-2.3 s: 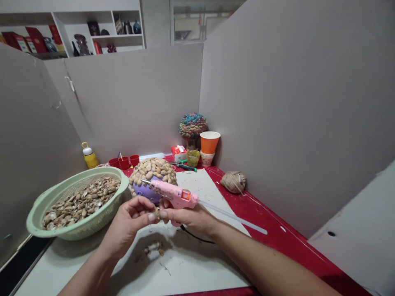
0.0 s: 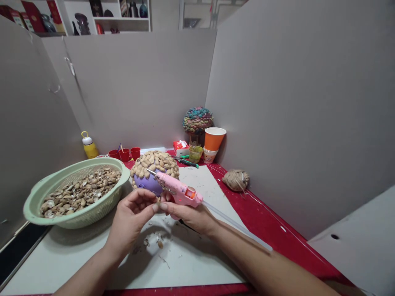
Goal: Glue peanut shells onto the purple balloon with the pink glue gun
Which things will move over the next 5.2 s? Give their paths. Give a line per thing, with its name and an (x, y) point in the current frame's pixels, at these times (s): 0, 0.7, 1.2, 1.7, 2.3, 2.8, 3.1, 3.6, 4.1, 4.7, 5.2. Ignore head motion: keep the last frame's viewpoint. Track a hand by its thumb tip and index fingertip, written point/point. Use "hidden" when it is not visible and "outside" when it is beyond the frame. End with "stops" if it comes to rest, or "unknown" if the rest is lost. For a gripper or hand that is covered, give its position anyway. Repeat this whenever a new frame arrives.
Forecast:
pink glue gun: (177, 188) (176, 189) (177, 190) (176, 197) (178, 205) (191, 182) (183, 195) (178, 192) (173, 198) (173, 193) (174, 190)
peanut shell: (159, 203) (159, 206) (159, 209) (158, 203) (157, 206) (151, 199) (155, 202) (158, 206) stops
left hand: (161, 205)/(154, 201) (159, 207)/(155, 201) (161, 211)/(156, 203) (163, 209)/(153, 204) (160, 208)/(154, 206) (154, 199)/(147, 199) (157, 203)/(150, 200) (161, 208)/(155, 204) (162, 211)/(154, 209) stops
right hand: (158, 204)/(168, 207) (160, 209)/(163, 211) (159, 210)/(166, 214) (161, 208)/(166, 206) (163, 206)/(167, 206) (168, 193)/(173, 198) (161, 207)/(168, 206) (159, 207)/(165, 205) (163, 210)/(167, 208) (160, 209)/(166, 205) (159, 212)/(165, 214)

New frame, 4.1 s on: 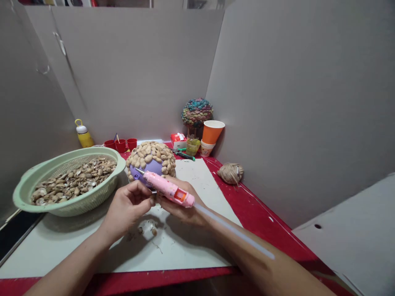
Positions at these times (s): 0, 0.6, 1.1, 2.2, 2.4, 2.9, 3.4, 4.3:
pink glue gun: (168, 188) (169, 183) (169, 180) (177, 178) (175, 178) (181, 175) (174, 183) (176, 197)
peanut shell: (154, 196) (154, 195) (154, 197) (145, 187) (144, 189) (154, 196) (155, 201) (134, 183)
left hand: (157, 201)/(149, 198) (156, 197)/(149, 196) (157, 200)/(149, 198) (146, 188)/(142, 184) (144, 189)/(142, 182) (152, 197)/(147, 194) (155, 201)/(150, 198) (133, 186)/(128, 183)
right hand: (157, 200)/(162, 198) (155, 198)/(161, 194) (154, 201)/(160, 203) (163, 197)/(169, 199) (161, 198)/(161, 193) (160, 191)/(166, 190) (154, 199)/(163, 194) (159, 207)/(168, 202)

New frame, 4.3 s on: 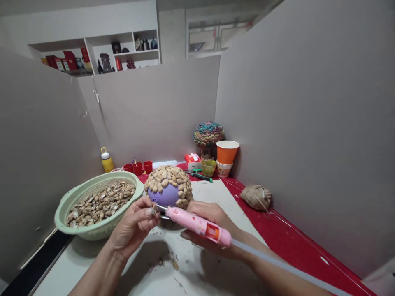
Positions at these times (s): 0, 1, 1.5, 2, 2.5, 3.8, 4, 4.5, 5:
left hand: (155, 211)/(150, 208) (157, 208)/(151, 205) (157, 209)/(151, 205) (156, 209)/(151, 204) stops
right hand: (180, 234)/(188, 229) (180, 231)/(190, 230) (181, 226)/(192, 230) (182, 226)/(193, 231) (182, 227)/(194, 231) (184, 228)/(199, 236) (183, 228)/(198, 235) (182, 229)/(195, 235) (182, 228)/(198, 235)

